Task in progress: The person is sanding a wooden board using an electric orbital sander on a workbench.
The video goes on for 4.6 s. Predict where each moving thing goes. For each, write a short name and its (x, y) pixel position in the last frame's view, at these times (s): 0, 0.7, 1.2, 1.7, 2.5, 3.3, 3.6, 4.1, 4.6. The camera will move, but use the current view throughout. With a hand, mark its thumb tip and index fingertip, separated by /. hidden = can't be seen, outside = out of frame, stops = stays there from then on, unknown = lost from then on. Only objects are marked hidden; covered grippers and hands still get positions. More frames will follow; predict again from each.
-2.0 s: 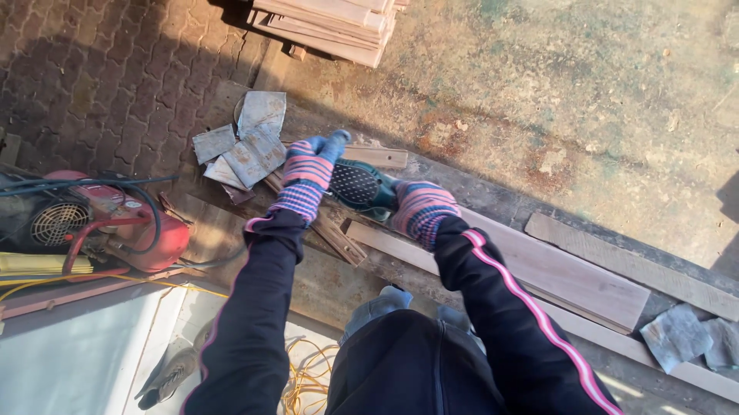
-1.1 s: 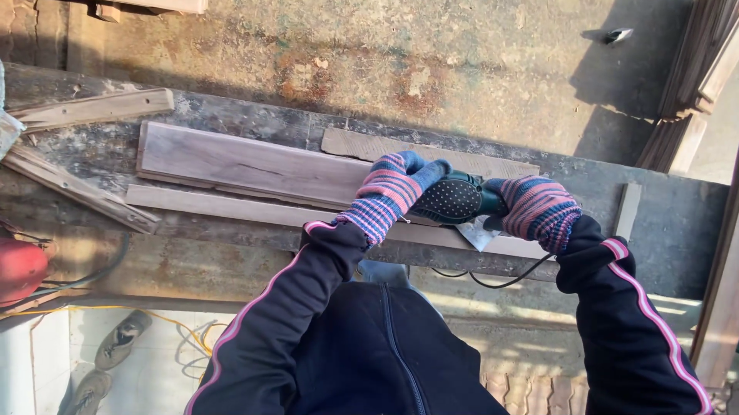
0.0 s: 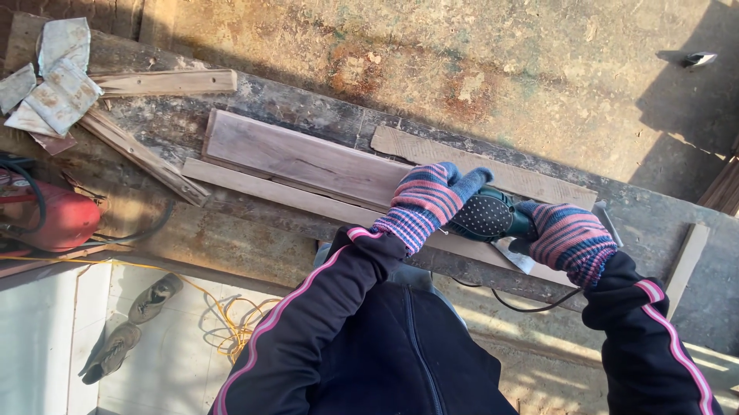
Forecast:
dark green electric orbital sander: (485, 216) (457, 199) (430, 185) (402, 176) (326, 161) (255, 141) (227, 134) (185, 124) (449, 183)
left hand: (488, 178)/(455, 191) (451, 160)/(420, 177) (413, 142)/(391, 163) (379, 129)/(364, 150) (310, 111)/(302, 135) (233, 88)/(227, 117) (204, 78)/(203, 110) (155, 57)/(155, 85) (444, 141)/(428, 153)
right hand: (513, 250)/(517, 223) (502, 201)/(504, 182) (473, 178)/(473, 161) (453, 181)/(452, 164) (370, 189)/(369, 168) (303, 166)/(300, 154) (276, 158)/(278, 148) (243, 156)/(243, 139) unknown

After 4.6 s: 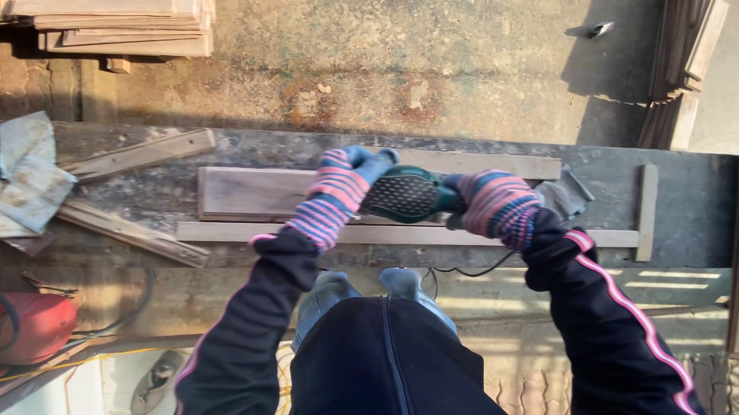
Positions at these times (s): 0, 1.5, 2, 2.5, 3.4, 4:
dark green electric orbital sander: (405, 194) (467, 194) (451, 198) (427, 199) (377, 196) (334, 196)
left hand: (392, 158)/(380, 171) (457, 159)/(434, 183) (439, 162)/(418, 185) (412, 160)/(393, 182) (355, 154)/(341, 176) (306, 153)/(297, 177)

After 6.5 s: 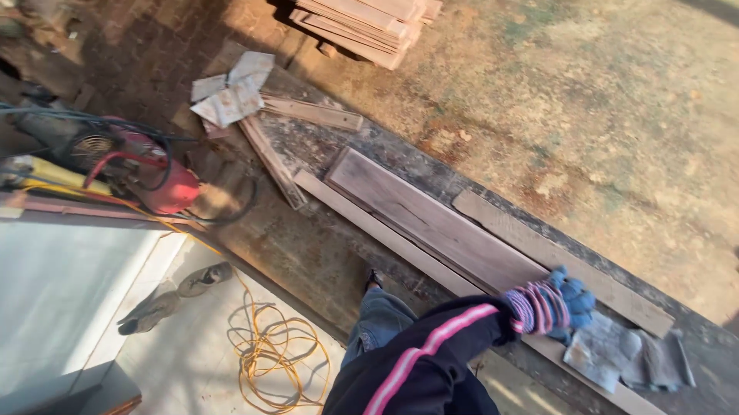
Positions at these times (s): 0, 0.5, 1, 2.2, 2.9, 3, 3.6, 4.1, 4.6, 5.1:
dark green electric orbital sander: hidden hidden (649, 354) (509, 266) (499, 263) (499, 262) (490, 256) (469, 248) (447, 239) (411, 227)
wide pinkish wooden board: (445, 234) (411, 218) (366, 199) stops
left hand: (562, 340)/(584, 319) (519, 313)/(547, 287) (533, 263)/(533, 233) (502, 228)/(485, 226) (505, 223)/(476, 230) (505, 222)/(476, 224) (488, 213)/(460, 216) (474, 207)/(448, 215) (452, 198)/(433, 203) (415, 184)/(402, 190)

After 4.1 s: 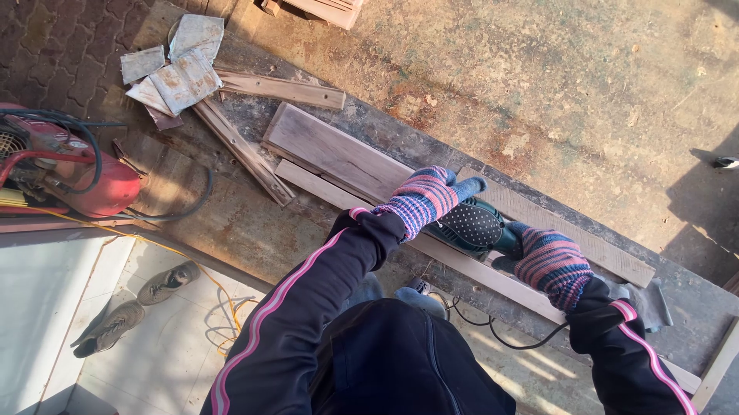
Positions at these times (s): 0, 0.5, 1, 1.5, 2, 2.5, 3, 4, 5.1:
dark green electric orbital sander: (473, 226) (452, 219) (416, 209) (371, 191) (330, 164) (265, 142) (451, 215) (525, 245) (465, 215)
left hand: (482, 185)/(449, 193) (459, 177)/(431, 181) (422, 164)/(400, 170) (373, 140)/(357, 147) (331, 112)/(317, 132) (256, 97)/(265, 112) (453, 181)/(432, 182) (550, 216)/(506, 219) (475, 171)/(443, 177)
right hand: (504, 256)/(512, 234) (478, 254)/(490, 232) (435, 247)/(444, 222) (408, 229)/(414, 211) (359, 197)/(366, 184) (322, 184)/(317, 169) (478, 257)/(484, 231) (539, 255)/(539, 238) (493, 227)/(488, 212)

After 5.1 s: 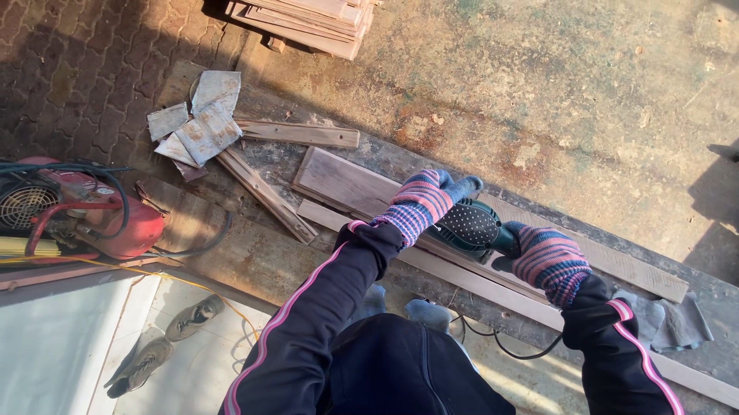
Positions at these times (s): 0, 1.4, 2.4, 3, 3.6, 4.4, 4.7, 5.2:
dark green electric orbital sander: (471, 226) (363, 184) (413, 223) (607, 298) (588, 298) (564, 295) (548, 295) (504, 282)
left hand: (477, 184)/(447, 191) (364, 139)/(346, 157) (396, 188)/(396, 186) (616, 266)/(577, 263) (608, 265)/(561, 265) (580, 258)/(537, 262) (561, 257)/(522, 259) (511, 244)/(481, 247)
right hand: (500, 235)/(494, 220) (399, 212)/(396, 200) (467, 270)/(465, 253) (614, 337)/(615, 309) (607, 338)/(607, 307) (589, 336)/(588, 303) (574, 335)/(574, 301) (534, 322)/(533, 289)

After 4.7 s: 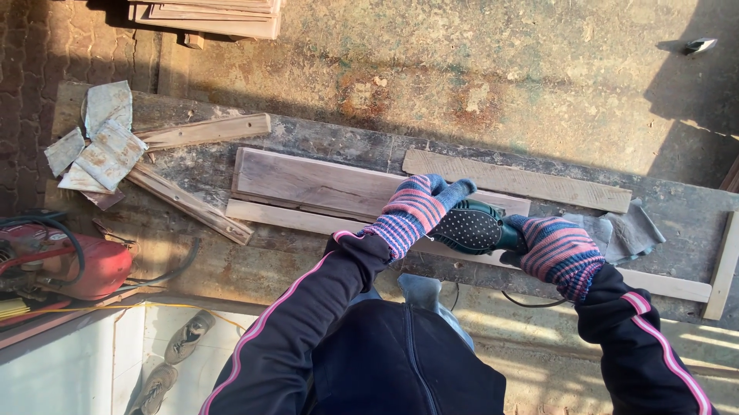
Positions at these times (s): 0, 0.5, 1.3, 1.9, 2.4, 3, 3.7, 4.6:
dark green electric orbital sander: (472, 228) (429, 226) (376, 214) (291, 185) (238, 190) (552, 224) (556, 235) (461, 213)
left hand: (472, 188)/(446, 199) (425, 186)/(407, 196) (370, 169)/(356, 186) (276, 141)/(275, 149) (241, 127)/(244, 133) (560, 186)/(525, 194) (565, 197)/(522, 209) (461, 166)/(434, 183)
right hand: (502, 261)/(501, 229) (461, 258)/(459, 226) (412, 247)/(425, 227) (333, 213)/(338, 203) (308, 218)/(301, 205) unknown

